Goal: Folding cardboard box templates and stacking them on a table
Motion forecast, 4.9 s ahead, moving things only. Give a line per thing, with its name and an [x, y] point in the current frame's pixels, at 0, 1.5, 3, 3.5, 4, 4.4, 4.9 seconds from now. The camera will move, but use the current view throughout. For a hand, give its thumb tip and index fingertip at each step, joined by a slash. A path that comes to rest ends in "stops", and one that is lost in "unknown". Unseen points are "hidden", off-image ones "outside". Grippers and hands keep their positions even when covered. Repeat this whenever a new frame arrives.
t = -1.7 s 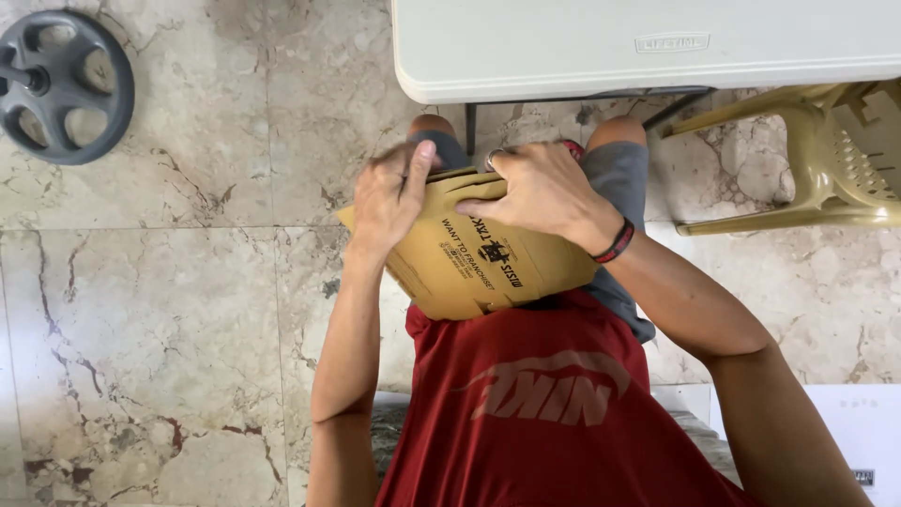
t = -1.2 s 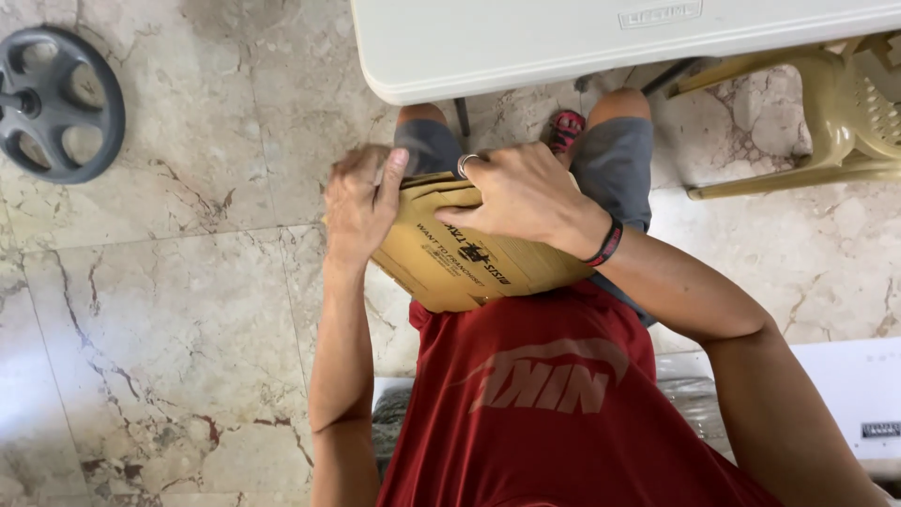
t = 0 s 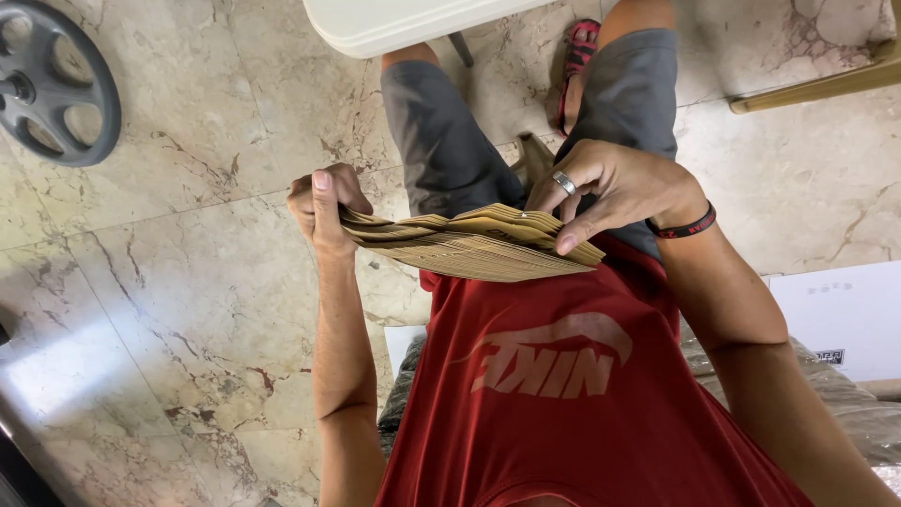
stack of flat brown printed cardboard box templates: [472, 244] [466, 235] [456, 195] [454, 195] [444, 207] stops
left hand: [319, 172]/[360, 221] [323, 175]/[347, 221] [307, 134]/[341, 178] [304, 138]/[339, 181] stops
right hand: [557, 251]/[525, 225] [544, 268]/[514, 220] [492, 167]/[478, 145] [488, 147]/[457, 87] [484, 206]/[454, 167] [486, 205]/[457, 172] [478, 225]/[446, 176]

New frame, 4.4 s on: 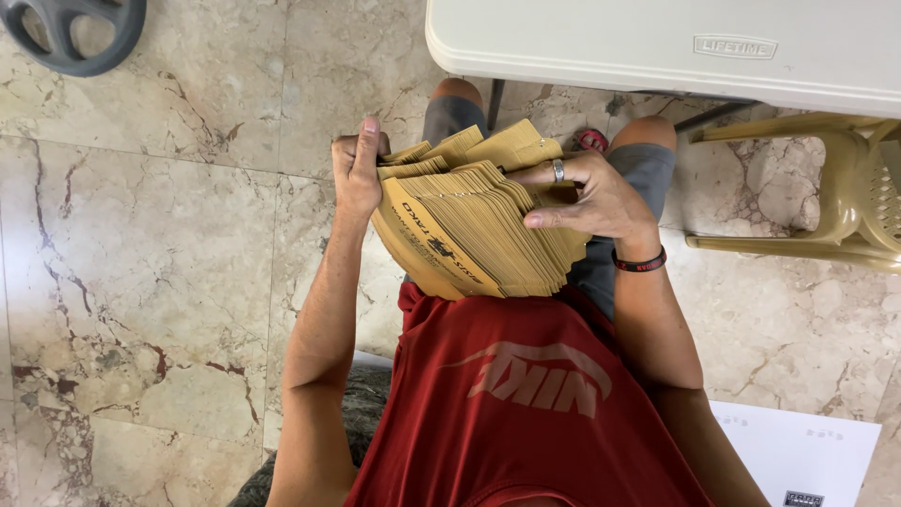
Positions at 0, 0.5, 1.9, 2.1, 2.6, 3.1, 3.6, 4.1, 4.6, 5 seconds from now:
left hand: [371, 121]/[381, 174] [376, 119]/[385, 171] [378, 119]/[386, 173] [379, 120]/[386, 174] [386, 123]/[384, 174] stops
right hand: [523, 222]/[510, 185] [520, 232]/[508, 182] [505, 240]/[509, 182] [512, 234]/[510, 177] [535, 195]/[495, 169] [506, 236]/[499, 174] [513, 233]/[499, 173] [521, 182]/[494, 167] [498, 243]/[488, 181] [504, 242]/[489, 179]

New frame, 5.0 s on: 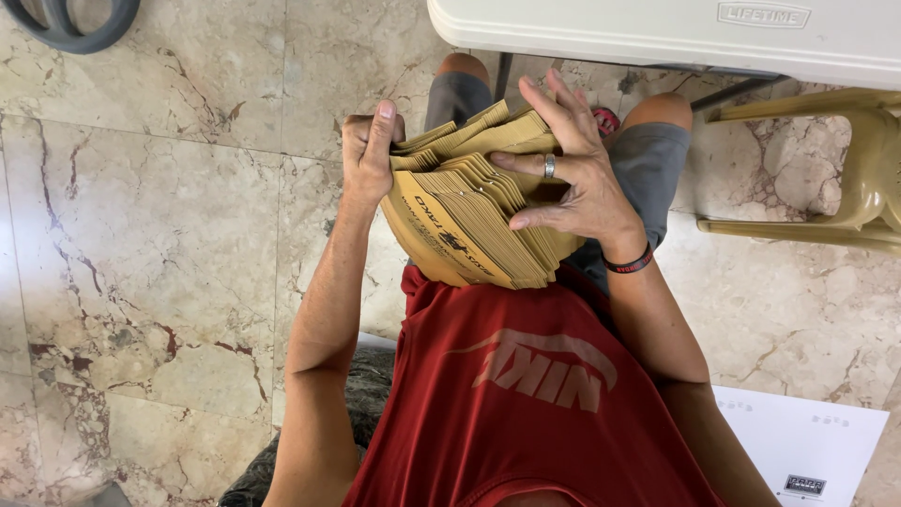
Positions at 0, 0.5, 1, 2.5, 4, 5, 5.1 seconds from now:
right hand: [508, 225]/[493, 158] [507, 239]/[488, 154] [499, 228]/[490, 159] [494, 229]/[484, 165] [508, 183]/[471, 168] [487, 234]/[476, 170] [488, 233]/[476, 172]

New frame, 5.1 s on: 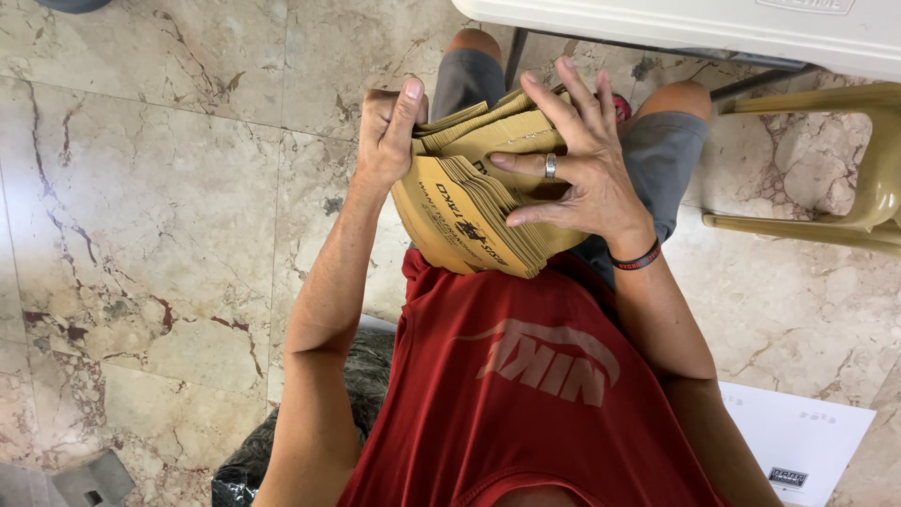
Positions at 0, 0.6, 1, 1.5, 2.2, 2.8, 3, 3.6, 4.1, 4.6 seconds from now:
stack of flat brown printed cardboard box templates: [489, 186] [487, 184] [485, 185] [506, 187] [511, 188] [499, 187] [502, 185] [401, 164] outside outside
thin bunch of brown cardboard box templates: hidden hidden hidden hidden [469, 233] outside outside outside stops
left hand: [416, 85]/[401, 138] [416, 81]/[404, 138] [417, 83]/[403, 138] [422, 73]/[429, 123] [513, 88]/[486, 85] [502, 120]/[508, 89] [485, 157]/[494, 95] [305, 168]/[314, 121] outside outside
right hand: [500, 221]/[491, 156] [499, 212]/[484, 155] [491, 225]/[486, 159] [507, 210]/[501, 161] [516, 226]/[539, 238] [669, 230]/[663, 229] unknown

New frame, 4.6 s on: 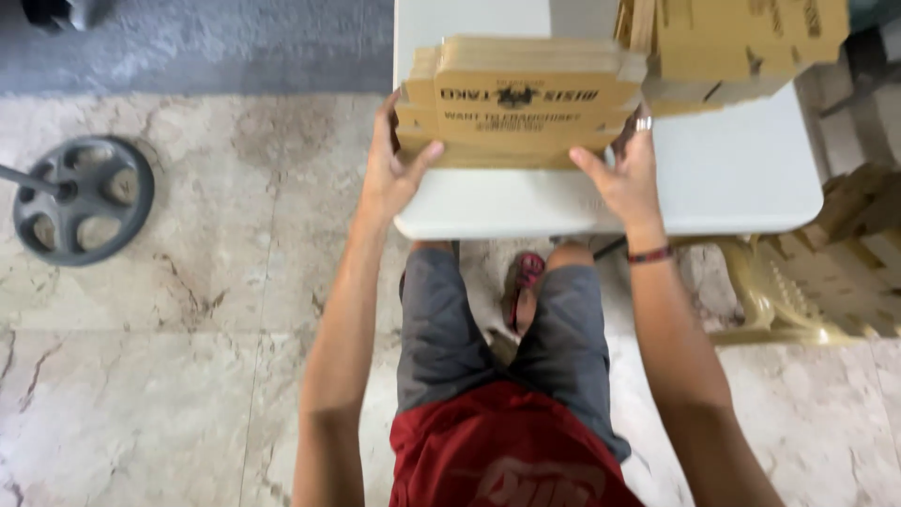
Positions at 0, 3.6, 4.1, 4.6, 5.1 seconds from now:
stack of flat brown printed cardboard box templates: [514, 107] [455, 73] stops
stack of flat brown printed cardboard box templates: hidden [717, 42] [721, 27] [672, 86] [636, 115]
left hand: [451, 144]/[411, 91] [666, 63]/[671, 8] [622, 46]/outside [518, 124]/[503, 55] [559, 130]/[540, 61]
right hand: [563, 149]/[611, 89] [825, 78]/[860, 87] unknown

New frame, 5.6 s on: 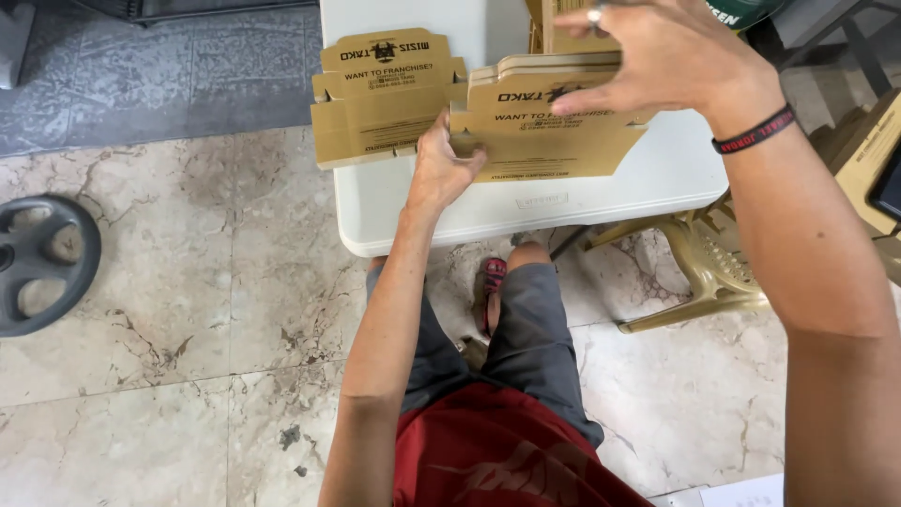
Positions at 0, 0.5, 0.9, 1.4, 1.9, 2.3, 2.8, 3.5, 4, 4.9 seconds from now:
stack of flat brown printed cardboard box templates: [552, 120] [533, 186] [471, 320] [447, 352] [435, 372] [449, 381] [443, 379] [443, 387] [442, 372] [434, 374]
left hand: [482, 152]/[480, 122] [380, 243]/[410, 196] [443, 307]/[435, 304] [407, 324]/[398, 305] [364, 348]/[344, 335] [373, 291]/[387, 327] [366, 297]/[366, 339] [345, 314]/[352, 359] stops
right hand: [553, 119]/[558, 34] [564, 173]/[649, 176] [496, 298]/[545, 275] [441, 296]/[463, 290] [416, 330]/[446, 318] [400, 349]/[423, 325] [427, 346]/[431, 308] [501, 392]/[484, 378] [487, 346]/[470, 339] [481, 376]/[460, 348]

